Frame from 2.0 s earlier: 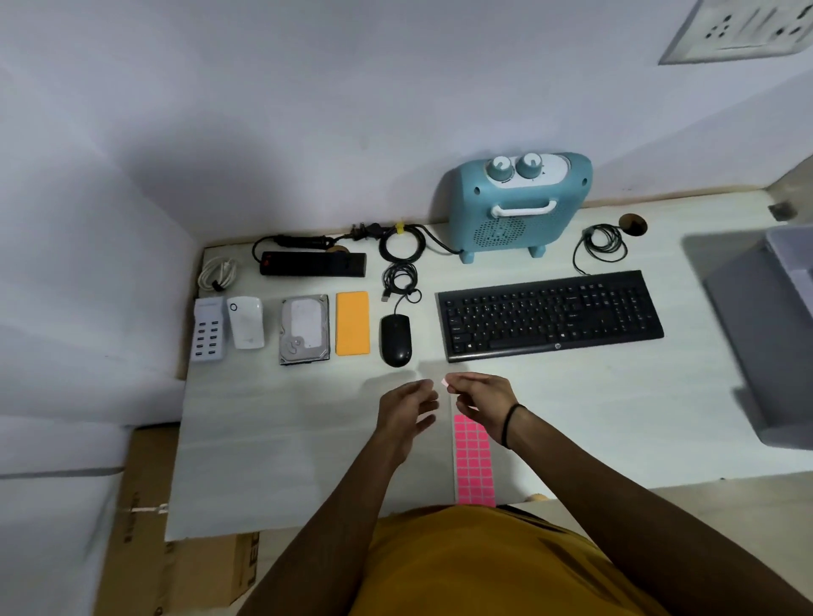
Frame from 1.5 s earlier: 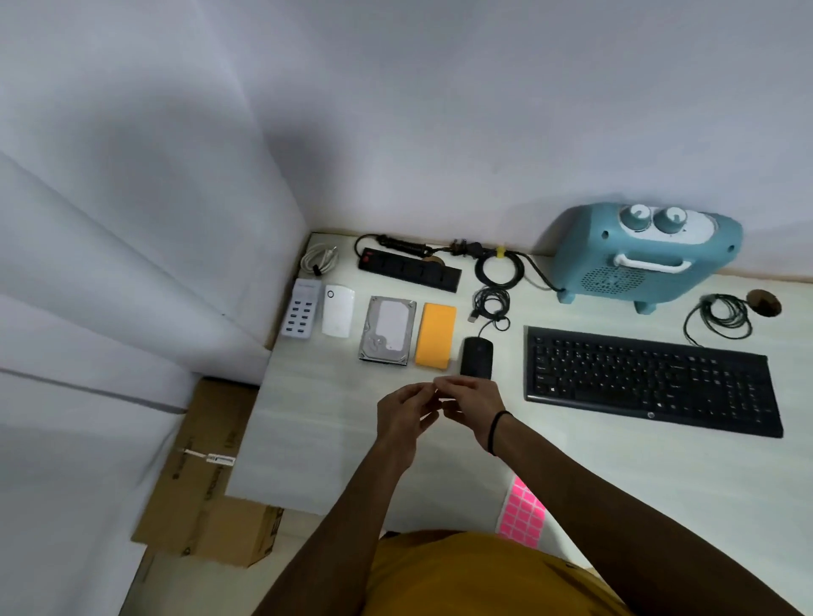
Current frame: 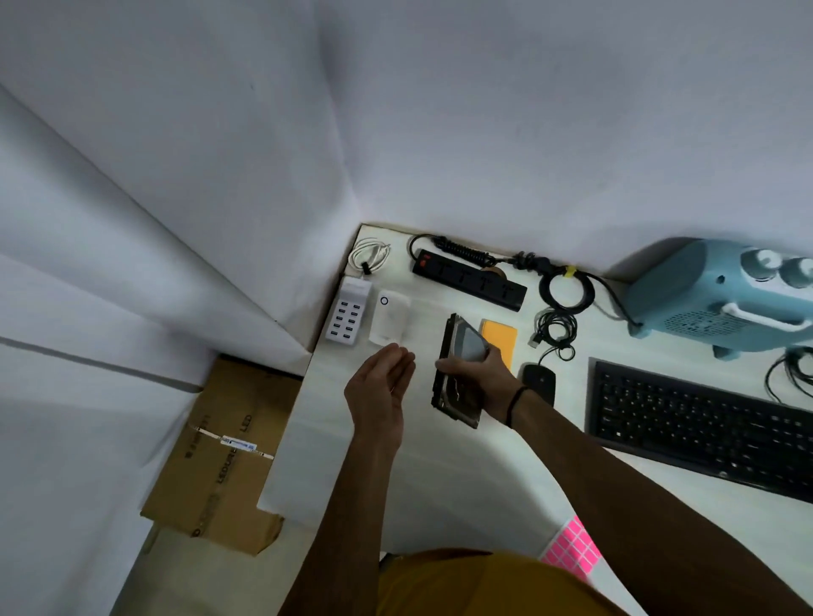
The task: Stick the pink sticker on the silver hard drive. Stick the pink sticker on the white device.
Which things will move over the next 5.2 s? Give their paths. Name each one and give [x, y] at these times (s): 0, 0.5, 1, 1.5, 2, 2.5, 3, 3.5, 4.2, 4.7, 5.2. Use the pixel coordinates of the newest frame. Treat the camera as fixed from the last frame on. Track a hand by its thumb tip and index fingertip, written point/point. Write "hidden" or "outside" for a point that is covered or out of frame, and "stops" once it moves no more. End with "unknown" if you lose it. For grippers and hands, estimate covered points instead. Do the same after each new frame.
sheet of pink stickers: [574, 546] [574, 546] [574, 546] [574, 546] [574, 546] [574, 546] [574, 546] [574, 546] [574, 546] [582, 535] [608, 535]
silver hard drive: [461, 370] [522, 411] [542, 434] [544, 439] [495, 414] [440, 375] [442, 340] stops
pink sticker: hidden [484, 373] [514, 380] [492, 371] [476, 365] [430, 346] [432, 316] stops
left hand: [400, 355]/[404, 350] [489, 390]/[487, 376] [530, 391]/[515, 387] [518, 396]/[500, 380] [468, 404]/[462, 375] [421, 368]/[430, 352] [425, 340]/[432, 329] [434, 345]/[431, 324] [578, 483]/[582, 472] [590, 521]/[577, 498] [624, 518]/[618, 507]
right hand: [436, 370]/[460, 351] [527, 389]/[527, 365] [551, 412]/[544, 383] [541, 408]/[540, 376] [516, 388]/[504, 379] [469, 372]/[453, 369] [465, 331]/[458, 334] [470, 335]/[462, 341] [638, 512]/[620, 501] [623, 578]/[616, 529] [651, 536]/[647, 518]

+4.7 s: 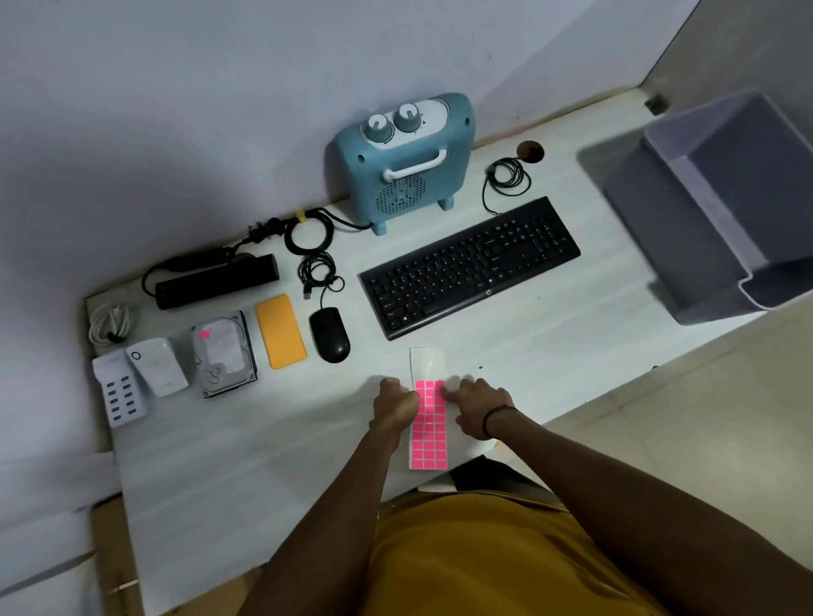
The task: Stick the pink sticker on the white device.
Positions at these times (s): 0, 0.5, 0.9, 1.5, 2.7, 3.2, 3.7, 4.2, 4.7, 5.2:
sheet of pink stickers: [428, 409] [434, 396] [419, 368] [389, 384] [400, 420] stops
small white device: [158, 366] [158, 366] [158, 366] [158, 366] [158, 366] [158, 366] [153, 366] [137, 375] [101, 388] [122, 399]
pink sticker: hidden hidden hidden [380, 352] [321, 380] [196, 414] [107, 425] [102, 392] [114, 379] [129, 384]
left hand: [413, 397]/[404, 387] [424, 379]/[417, 374] [407, 359]/[403, 349] [380, 365]/[373, 353] [312, 385]/[323, 392] [186, 427]/[198, 424] [106, 435]/[107, 429] [94, 397]/[98, 397] [109, 384]/[101, 386] [127, 384]/[113, 399]
right hand: [457, 418]/[441, 386] [444, 377]/[440, 365] [409, 352]/[406, 342] [382, 360]/[381, 349] [318, 390]/[317, 386] [203, 410]/[192, 400] [139, 370]/[148, 337] [137, 390]/[127, 355] [109, 404]/[91, 356] [131, 418]/[107, 365]

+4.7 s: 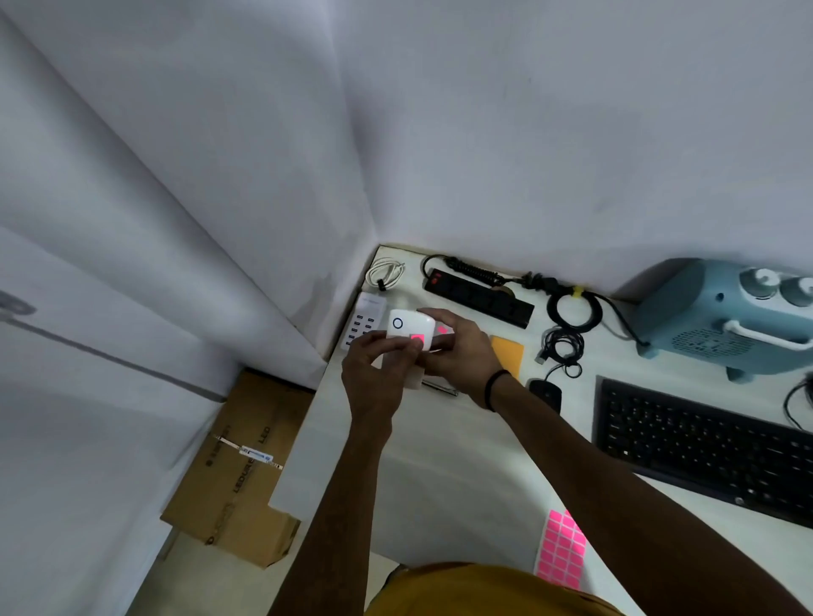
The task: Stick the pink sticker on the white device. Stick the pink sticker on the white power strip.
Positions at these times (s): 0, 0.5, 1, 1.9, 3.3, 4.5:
small white device: [408, 340] [434, 367] [443, 382] [397, 370] [399, 334] [399, 334]
pink sticker: [417, 339] [446, 361] [457, 367] [405, 356] [410, 324] [410, 324]
left hand: [418, 343]/[407, 338] [449, 361]/[436, 366] [448, 373]/[424, 348] [384, 358]/[383, 349] [448, 374]/[453, 363] [575, 535]/[571, 529]
right hand: [413, 359]/[420, 315] [434, 388]/[443, 336] [457, 375]/[452, 340] [410, 376]/[411, 356] [474, 379]/[481, 368] [587, 584]/[581, 543]

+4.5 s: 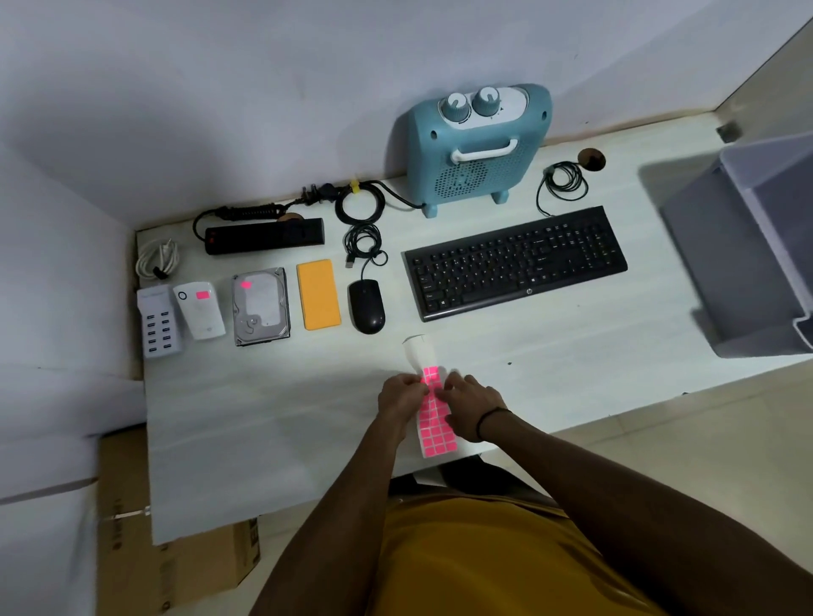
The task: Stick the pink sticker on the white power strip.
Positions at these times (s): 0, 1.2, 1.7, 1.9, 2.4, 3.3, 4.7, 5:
sheet of pink stickers: [432, 398] [431, 375] [444, 380] [441, 370] [440, 387] [459, 396] stops
white USB power strip: [159, 321] [159, 321] [159, 321] [159, 321] [159, 321] [159, 321] [125, 326] [64, 297]
pink sticker: hidden hidden hidden [459, 343] [469, 351] hidden [81, 417] [58, 374]
left hand: [426, 387]/[425, 384] [432, 367]/[434, 355] [445, 367]/[450, 358] [441, 370]/[442, 359] [431, 382]/[423, 377] [303, 370]/[302, 365] [73, 419]/[96, 412] [52, 382]/[66, 374]
right hand: [450, 415]/[438, 390] [436, 350]/[434, 343] [456, 351]/[452, 356] [466, 341]/[465, 344] [474, 352]/[472, 354] [310, 364]/[305, 373] [96, 328]/[108, 280] [41, 292]/[40, 259]

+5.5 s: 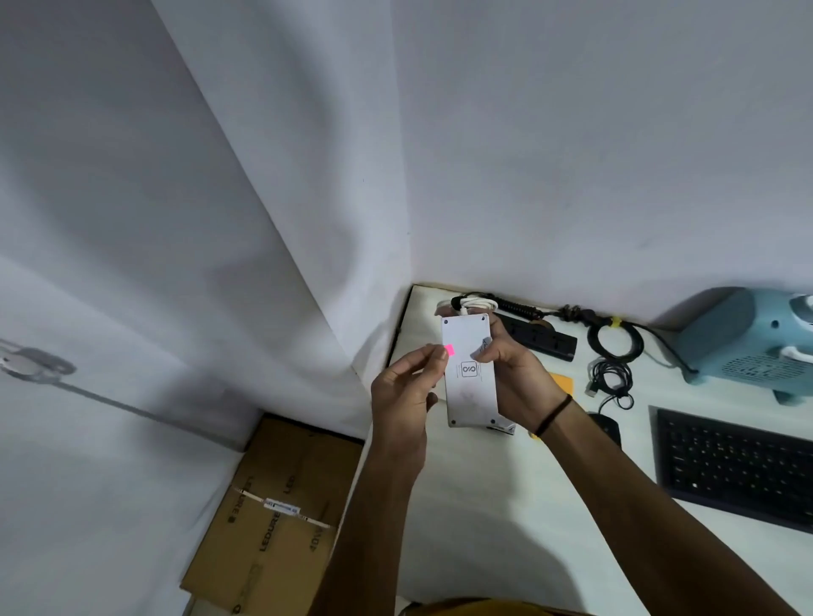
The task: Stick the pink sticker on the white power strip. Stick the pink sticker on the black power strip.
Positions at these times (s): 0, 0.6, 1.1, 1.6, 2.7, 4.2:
white USB power strip: [470, 371] [515, 416] [526, 424] [490, 409] [405, 361] [417, 369]
pink sticker: [448, 349] [503, 372] [504, 382] hidden hidden hidden
left hand: [446, 356]/[448, 349] [503, 372]/[470, 365] [485, 390]/[482, 372] [509, 404]/[493, 370] [406, 365]/[403, 368] [633, 482]/[635, 491]
right hand: [475, 361]/[464, 312] [517, 407]/[509, 343] [506, 381]/[516, 360] [512, 356]/[482, 357] [426, 312]/[431, 309] [658, 518]/[653, 498]

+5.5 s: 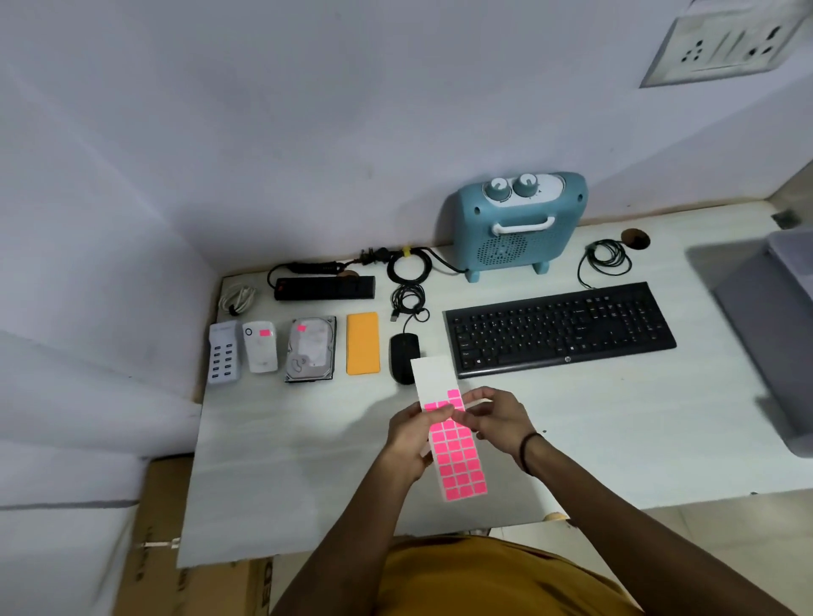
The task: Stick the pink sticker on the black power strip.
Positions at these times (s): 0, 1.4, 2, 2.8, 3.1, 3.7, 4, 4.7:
sheet of pink stickers: [450, 428] [425, 417] [438, 454] [461, 458] stops
black power strip: [324, 288] [324, 288] [324, 288] [324, 288] [324, 288] [315, 284] [324, 285] [295, 244]
pink sticker: [453, 394] [445, 403] [480, 405] [330, 371] [298, 348] [243, 307] [253, 293] [217, 265]
left hand: [455, 410]/[450, 408] [434, 401]/[436, 398] [434, 436]/[440, 439] [340, 381]/[343, 379] [298, 365]/[300, 363] [265, 322]/[263, 322] [275, 312]/[274, 310] [240, 283]/[243, 278]
right hand: [452, 414]/[462, 406] [445, 398]/[447, 396] [484, 406]/[482, 410] [345, 371]/[343, 373] [297, 364]/[297, 367] [320, 297]/[319, 254] [323, 303]/[326, 261] [288, 245]/[274, 252]

